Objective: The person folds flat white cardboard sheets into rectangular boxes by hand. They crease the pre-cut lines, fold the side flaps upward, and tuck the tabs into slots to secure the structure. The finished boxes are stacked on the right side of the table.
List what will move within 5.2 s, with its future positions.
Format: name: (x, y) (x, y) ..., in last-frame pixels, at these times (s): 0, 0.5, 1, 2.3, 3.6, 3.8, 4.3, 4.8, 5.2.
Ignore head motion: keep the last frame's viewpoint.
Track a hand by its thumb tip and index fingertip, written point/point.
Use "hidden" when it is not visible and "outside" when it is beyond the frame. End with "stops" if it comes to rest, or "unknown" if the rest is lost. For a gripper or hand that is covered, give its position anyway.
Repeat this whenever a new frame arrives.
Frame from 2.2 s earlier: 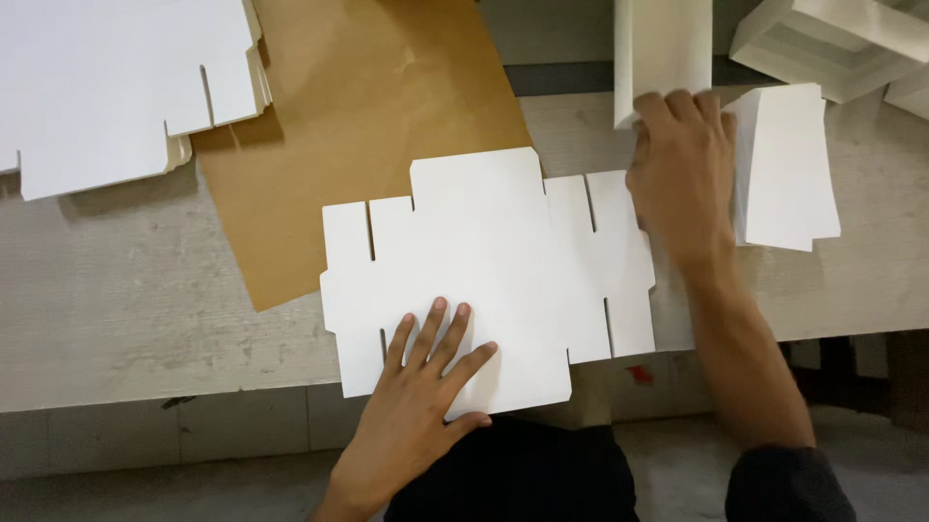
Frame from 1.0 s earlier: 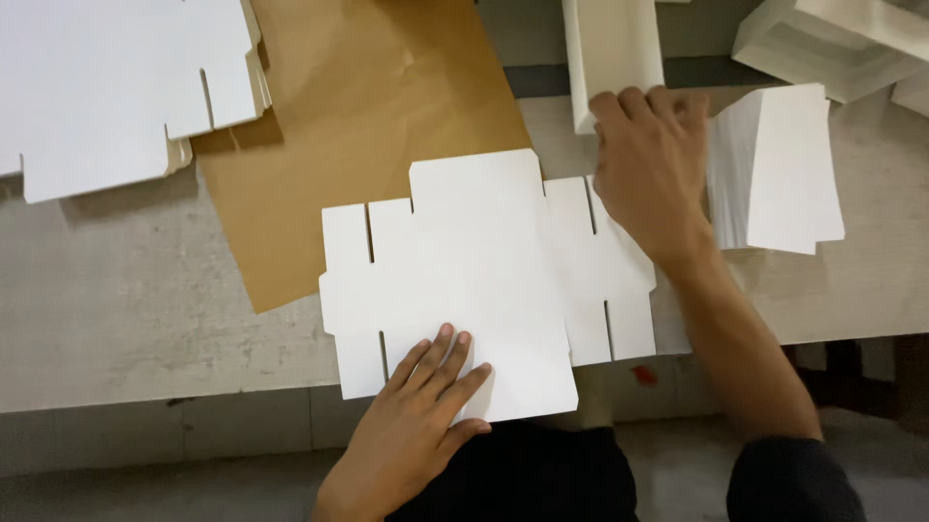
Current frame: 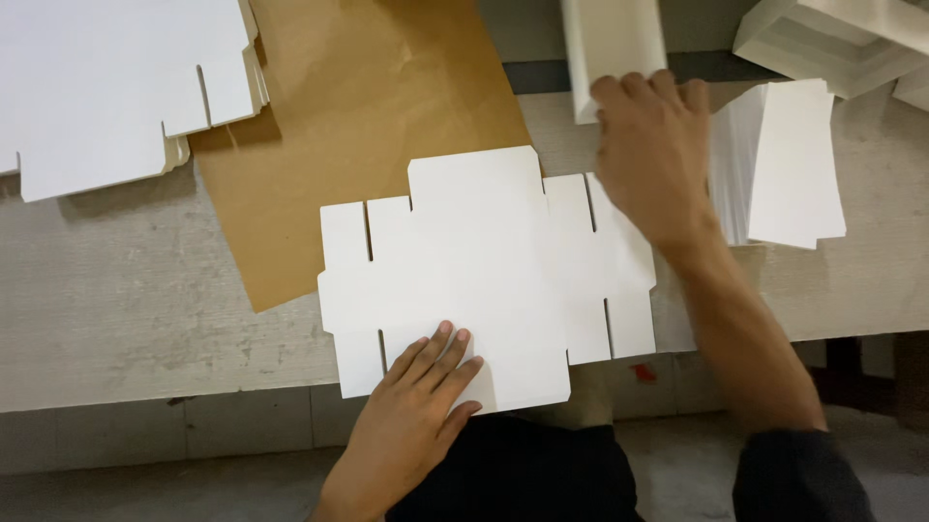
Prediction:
open white cardboard box: (615, 43) (525, 55) (547, 46) (663, 59) stops
left hand: (478, 402)/(479, 360) (479, 402)/(479, 363) (482, 413)/(479, 364) (470, 406)/(485, 383) (436, 333)/(429, 310) (436, 307)/(407, 226) (439, 306)/(442, 282) (444, 309)/(416, 292) (437, 380)/(431, 361)
right hand: (617, 112)/(597, 101) (537, 132)/(519, 117) (537, 116)/(536, 101) (577, 243)/(605, 179) (551, 319)/(531, 314) (508, 290)/(551, 212) (455, 317)/(466, 266) (548, 301)/(569, 263) (551, 352)/(538, 338)

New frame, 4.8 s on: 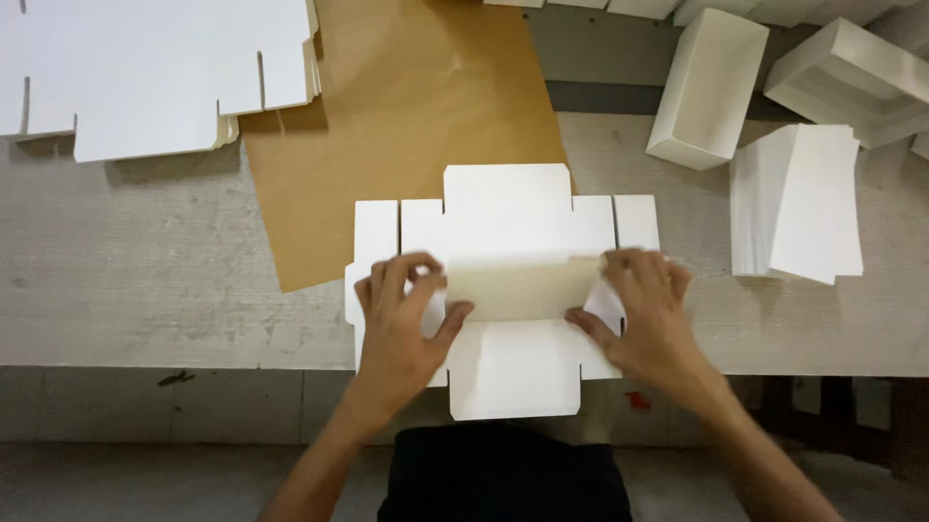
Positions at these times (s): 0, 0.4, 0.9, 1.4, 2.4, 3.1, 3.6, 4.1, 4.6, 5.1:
white die-cut cardboard box blank: (508, 278) (505, 278) (501, 276) (506, 275) (503, 275) (501, 271) (498, 278) (489, 281) (486, 257) (486, 255)
left hand: (476, 308)/(448, 290) (460, 377)/(456, 358) (473, 338)/(459, 286) (472, 336)/(472, 295) (485, 346)/(485, 316) (457, 361)/(488, 353) (321, 261)/(381, 210) (513, 446)/(478, 309) (456, 323)/(452, 262) (455, 318)/(453, 261)
right hand: (571, 313)/(596, 277) (571, 362)/(561, 346) (531, 339)/(561, 265) (543, 356)/(571, 251) (503, 359)/(503, 309) (675, 320)/(636, 265) (629, 358)/(578, 343) (616, 391)/(551, 357) (545, 312)/(517, 237) (543, 339)/(548, 231)

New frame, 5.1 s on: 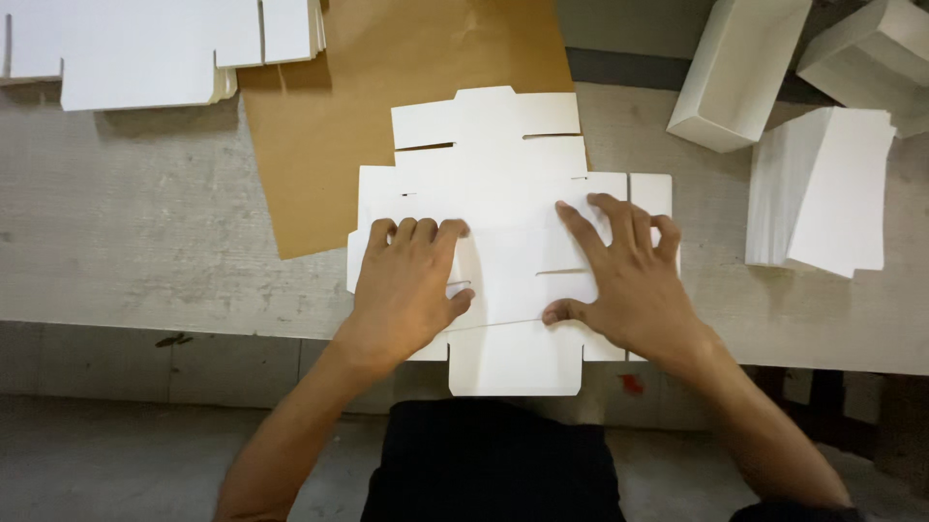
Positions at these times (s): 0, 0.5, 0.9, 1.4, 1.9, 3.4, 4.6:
white die-cut cardboard box blank: (493, 232) (508, 213) (506, 214) (503, 214) (507, 214) (517, 256) (503, 252)
left hand: (459, 295)/(460, 235) (491, 339)/(479, 331) (480, 315)/(479, 263) (487, 310)/(494, 279) (488, 325)/(496, 290) (459, 443)/(478, 284) (464, 287)/(457, 257)
right hand: (548, 320)/(560, 209) (532, 329)/(540, 332) (499, 331)/(513, 249) (528, 332)/(518, 266) (542, 317)/(516, 294) (568, 363)/(555, 348) (514, 290)/(528, 244)

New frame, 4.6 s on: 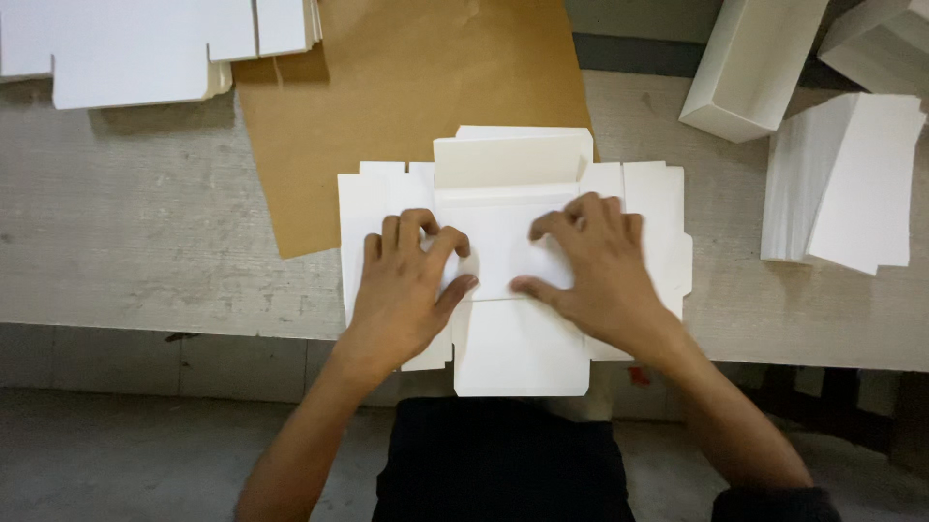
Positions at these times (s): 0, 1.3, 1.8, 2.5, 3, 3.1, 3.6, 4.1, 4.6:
white die-cut cardboard box blank: (508, 246) (514, 241) (512, 239) (511, 237) (508, 235) (511, 236) (509, 237) (486, 291) (508, 266)
left hand: (467, 283)/(460, 252) (467, 332)/(453, 330) (480, 303)/(460, 253) (478, 308)/(483, 268) (481, 298)/(482, 277) (475, 309)/(483, 279) (498, 317)/(477, 285) (428, 310)/(417, 306) (501, 429)/(489, 309)
right hand: (519, 286)/(534, 238) (577, 340)/(572, 326) (510, 315)/(541, 245) (546, 321)/(534, 267) (583, 316)/(531, 280) (514, 326)/(516, 273) (590, 309)/(596, 267) (640, 301)/(655, 287) (612, 407)/(549, 360)

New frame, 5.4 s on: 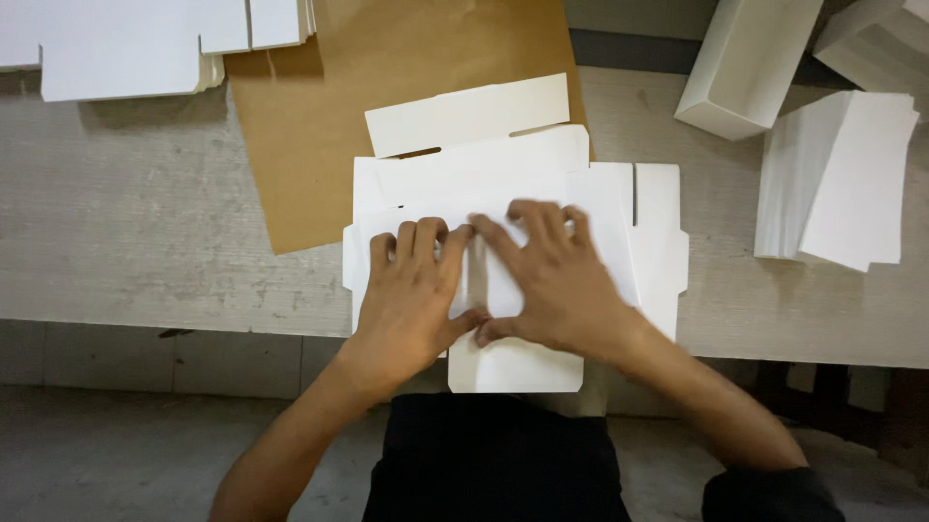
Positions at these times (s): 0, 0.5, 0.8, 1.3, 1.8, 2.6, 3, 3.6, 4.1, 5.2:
white die-cut cardboard box blank: (491, 229) (489, 226) (505, 174) (490, 190) (492, 189) (485, 192) (490, 194) (484, 191) (488, 186) (513, 256)
left hand: (482, 315)/(466, 234) (472, 321)/(460, 248) (478, 326)/(492, 304) (487, 298)/(475, 278) (479, 287)/(482, 241) (475, 306)/(485, 287) (493, 321)/(485, 274) (525, 307)/(513, 261) (383, 80)/(345, 13) (425, 271)/(450, 271)
right hand: (478, 344)/(484, 214) (550, 333)/(550, 228) (552, 333)/(534, 313) (529, 292)/(538, 270) (502, 311)/(515, 215) (509, 304)/(510, 284) (532, 311)/(531, 267) (549, 293)/(522, 282) (549, 268)/(510, 264) (609, 251)/(574, 276)

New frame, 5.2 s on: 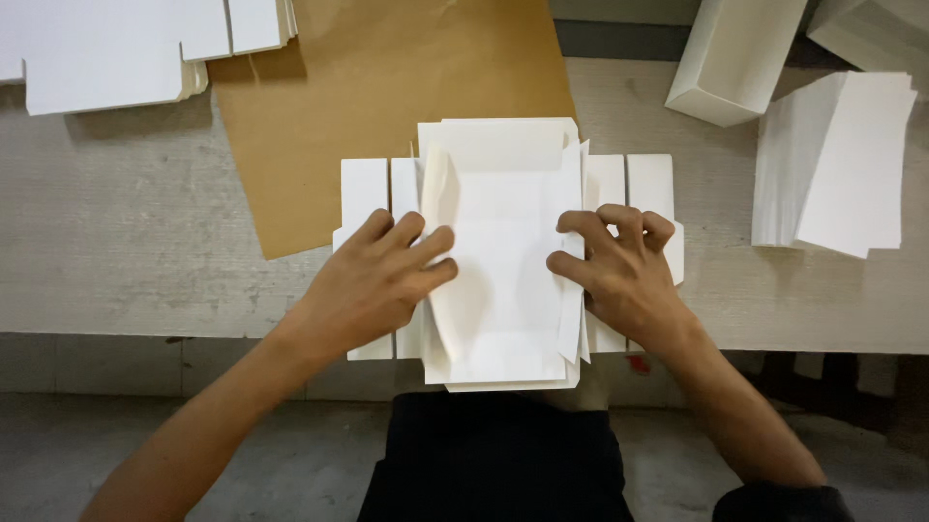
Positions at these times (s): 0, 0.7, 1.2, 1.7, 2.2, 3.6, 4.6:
white die-cut cardboard box blank: (502, 254) (497, 253) (499, 260) (496, 256) (494, 255) (497, 219) (492, 224)
left hand: (414, 271)/(439, 270) (435, 309)/(414, 287) (447, 320)/(446, 298) (441, 308)/(450, 302) (412, 347)/(464, 302) (450, 263)/(470, 201) (474, 327)/(470, 273)
right hand: (598, 245)/(564, 272) (558, 335)/(571, 284) (554, 299)/(548, 276) (557, 286)/(535, 296) (567, 392)/(524, 297) (540, 290)/(551, 252) (536, 302)/(557, 275)

